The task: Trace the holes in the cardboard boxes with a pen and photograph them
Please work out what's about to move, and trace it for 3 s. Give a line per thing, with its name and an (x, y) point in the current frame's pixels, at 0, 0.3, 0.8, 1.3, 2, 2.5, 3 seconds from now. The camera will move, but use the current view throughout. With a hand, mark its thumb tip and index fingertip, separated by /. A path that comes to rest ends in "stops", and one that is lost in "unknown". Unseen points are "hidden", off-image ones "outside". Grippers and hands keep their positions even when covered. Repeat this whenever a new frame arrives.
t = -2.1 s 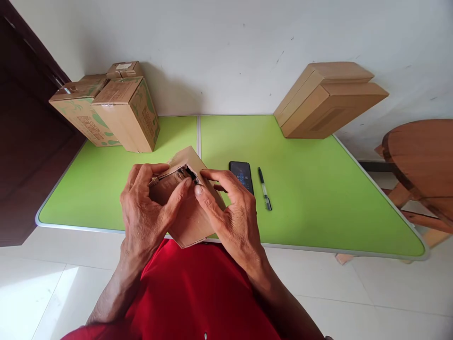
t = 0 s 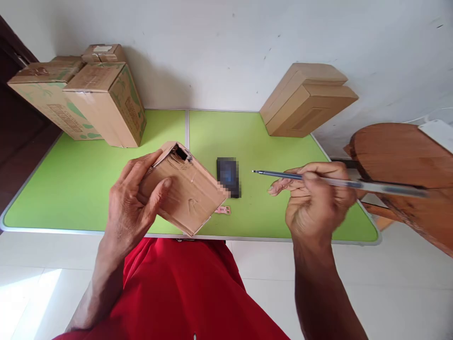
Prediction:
plain brown cardboard box with torn corner: (184, 189) (179, 192) (178, 191) (179, 189) (173, 185) (174, 186) (167, 184)
black and clear pen: (340, 183) (248, 192) (233, 188) (259, 185) (253, 189) (253, 177) (253, 177)
left hand: (169, 180)/(166, 154) (166, 181)/(161, 155) (168, 184)/(164, 157) (166, 181)/(162, 155) (158, 180)/(150, 152) (160, 181)/(151, 152) (151, 180)/(140, 153)
right hand: (299, 173)/(296, 174) (205, 183)/(201, 171) (198, 177)/(193, 167) (217, 174)/(215, 172) (257, 192)/(243, 183) (217, 188)/(232, 185) (220, 178)/(224, 176)

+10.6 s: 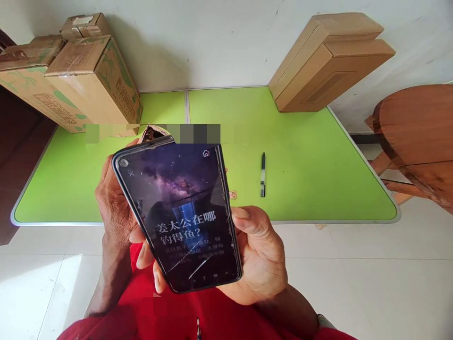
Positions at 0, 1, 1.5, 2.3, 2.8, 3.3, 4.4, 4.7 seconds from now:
plain brown cardboard box with torn corner: hidden hidden hidden (172, 175) (169, 173) (177, 177) (256, 158) (381, 130)
black smartphone: (180, 215) (196, 211) (200, 209) (276, 160) (251, 164) (245, 166) stops
right hand: (236, 205)/(223, 216) (248, 200)/(228, 211) (249, 194)/(227, 207) (300, 148)/(262, 144) (253, 153)/(249, 159) unknown

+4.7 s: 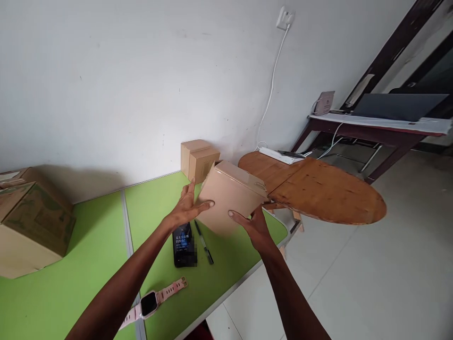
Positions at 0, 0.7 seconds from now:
plain brown cardboard box with torn corner: (230, 198) (221, 175)
left hand: (216, 206)/(197, 180) (187, 226)/(179, 209)
right hand: (227, 210)/(239, 192) (208, 188)/(235, 176)

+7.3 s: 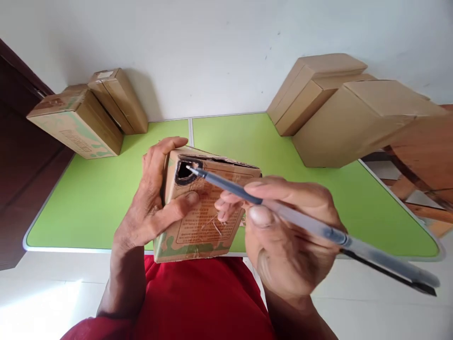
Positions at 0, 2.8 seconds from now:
green-printed cardboard box with round hole: (204, 205) (191, 206)
left hand: (200, 195)/(189, 145) (180, 212)/(167, 156)
right hand: (251, 211)/(261, 190) (237, 195)/(256, 191)

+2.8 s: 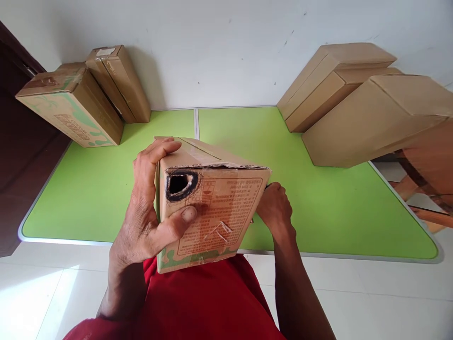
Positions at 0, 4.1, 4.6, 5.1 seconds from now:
black smartphone: hidden hidden (207, 245) (303, 222)
green-printed cardboard box with round hole: (209, 206) hidden hidden (188, 211)

